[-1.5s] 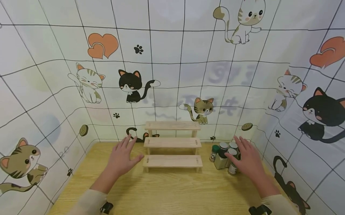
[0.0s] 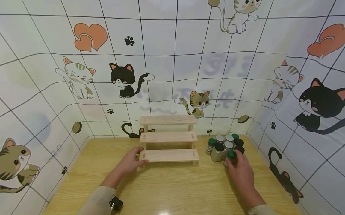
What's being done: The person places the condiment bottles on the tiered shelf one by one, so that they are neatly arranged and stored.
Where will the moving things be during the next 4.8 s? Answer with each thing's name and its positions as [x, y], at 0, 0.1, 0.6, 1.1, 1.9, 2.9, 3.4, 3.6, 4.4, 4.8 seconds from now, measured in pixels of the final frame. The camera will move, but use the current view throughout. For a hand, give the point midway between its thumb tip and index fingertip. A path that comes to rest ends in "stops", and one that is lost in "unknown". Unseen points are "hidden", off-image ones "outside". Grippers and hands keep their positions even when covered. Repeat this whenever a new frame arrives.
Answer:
small green-capped spice bottle: [230, 158] [230, 158] [229, 160] [222, 154] [204, 141] [178, 119] [167, 111] [162, 110] [152, 112] [151, 112]
right hand: [233, 155] [233, 155] [232, 156] [225, 149] [205, 136] [180, 114] [168, 107] [163, 106] [152, 107] [152, 107]

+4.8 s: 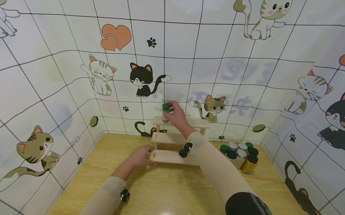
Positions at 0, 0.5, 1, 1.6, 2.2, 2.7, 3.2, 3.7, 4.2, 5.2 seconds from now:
black-capped jar of yellow spice: [250, 164] [250, 164] [250, 164] [250, 164] [250, 164] [250, 164] [250, 164] [250, 164] [251, 163] [257, 161]
right hand: [166, 107] [171, 111] [184, 117] [202, 135] [220, 145] [237, 151] [253, 157] [257, 158] [254, 159] [258, 155]

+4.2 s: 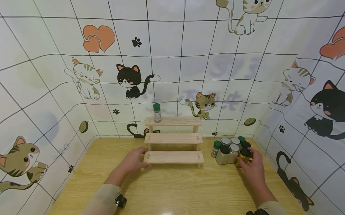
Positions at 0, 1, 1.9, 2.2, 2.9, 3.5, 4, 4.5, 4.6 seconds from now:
black-capped jar of yellow spice: [243, 157] [247, 155] [234, 138] [226, 134] [208, 124] [193, 116] [182, 114] [176, 113] [175, 113]
right hand: [246, 153] [250, 149] [235, 133] [228, 128] [209, 118] [194, 110] [183, 107] [176, 107] [175, 107]

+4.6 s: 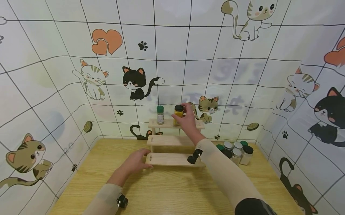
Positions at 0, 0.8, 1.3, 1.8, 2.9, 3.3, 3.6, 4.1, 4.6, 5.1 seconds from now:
right hand: [178, 110] [177, 110] [184, 113] [197, 125] [233, 144] [237, 148] [238, 151] [239, 155] [238, 157] [240, 159]

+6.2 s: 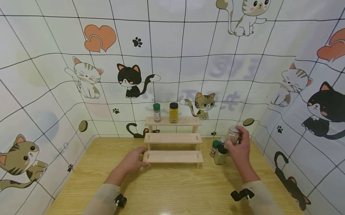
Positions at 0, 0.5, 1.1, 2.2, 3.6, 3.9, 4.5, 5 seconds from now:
silver-capped jar of pinkish seasoning: [232, 137] [214, 122] [194, 113] [190, 113] stops
right hand: [234, 133] [216, 117] [196, 108] [192, 108] [224, 144] [224, 148] [222, 151] [225, 151]

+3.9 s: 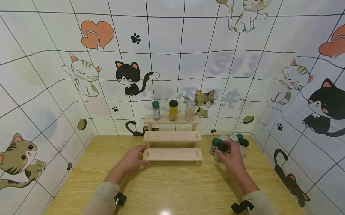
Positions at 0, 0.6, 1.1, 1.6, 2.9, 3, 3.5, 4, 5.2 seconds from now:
black-capped jar of gray-green spice: [219, 152] [220, 153] [222, 154] [219, 148] [186, 134] [184, 132] [170, 129] [161, 128] [155, 129]
right hand: [223, 146] [222, 149] [224, 149] [220, 144] [186, 130] [183, 129] [170, 124] [161, 124] [155, 124]

